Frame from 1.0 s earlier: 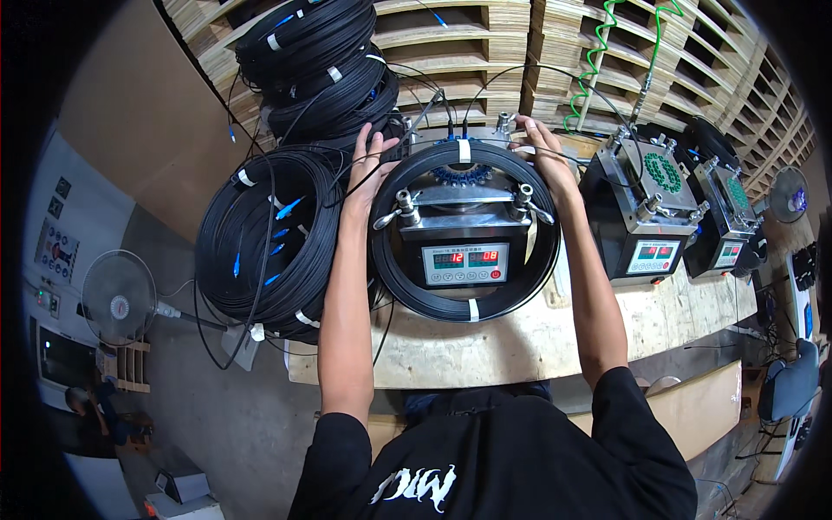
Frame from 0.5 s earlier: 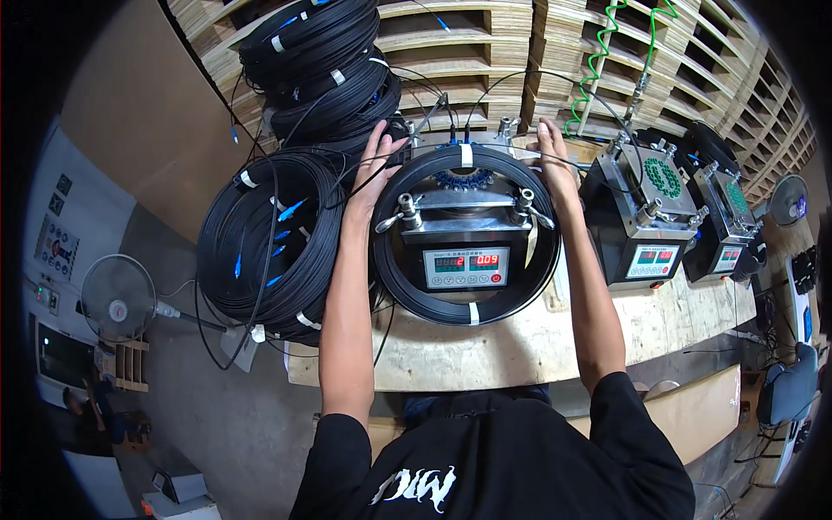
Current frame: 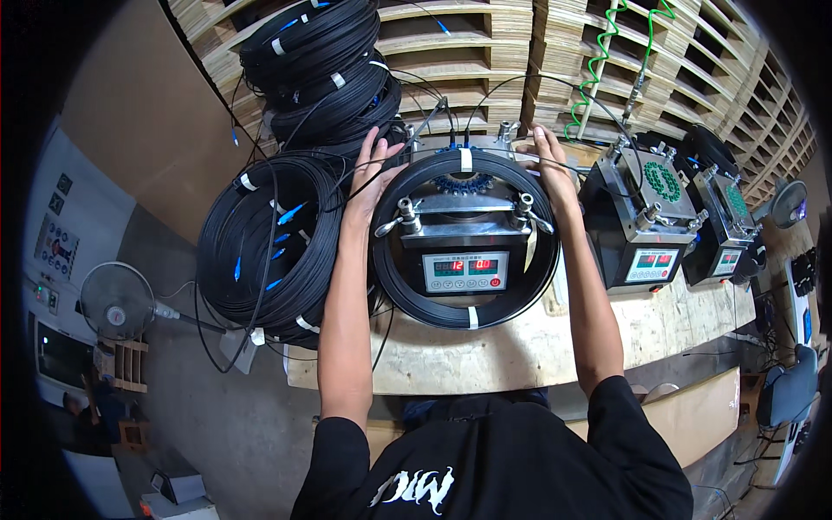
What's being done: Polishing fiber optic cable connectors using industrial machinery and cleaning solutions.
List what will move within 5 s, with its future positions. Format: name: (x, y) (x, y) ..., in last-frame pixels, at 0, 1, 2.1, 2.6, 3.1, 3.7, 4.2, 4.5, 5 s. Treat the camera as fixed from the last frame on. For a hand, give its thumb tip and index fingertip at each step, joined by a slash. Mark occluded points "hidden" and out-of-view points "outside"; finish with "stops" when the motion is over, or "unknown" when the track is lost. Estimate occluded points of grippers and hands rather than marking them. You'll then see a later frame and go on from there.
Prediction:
left hand: (376, 141)/(373, 129) (378, 142)/(385, 131) (382, 138)/(398, 136) (384, 139)/(402, 141) stops
right hand: (536, 128)/(526, 124) (540, 129)/(523, 130) (527, 130)/(507, 134) (522, 135)/(504, 139) (527, 136)/(512, 138) (532, 136)/(518, 135) (525, 138)/(510, 137) stops

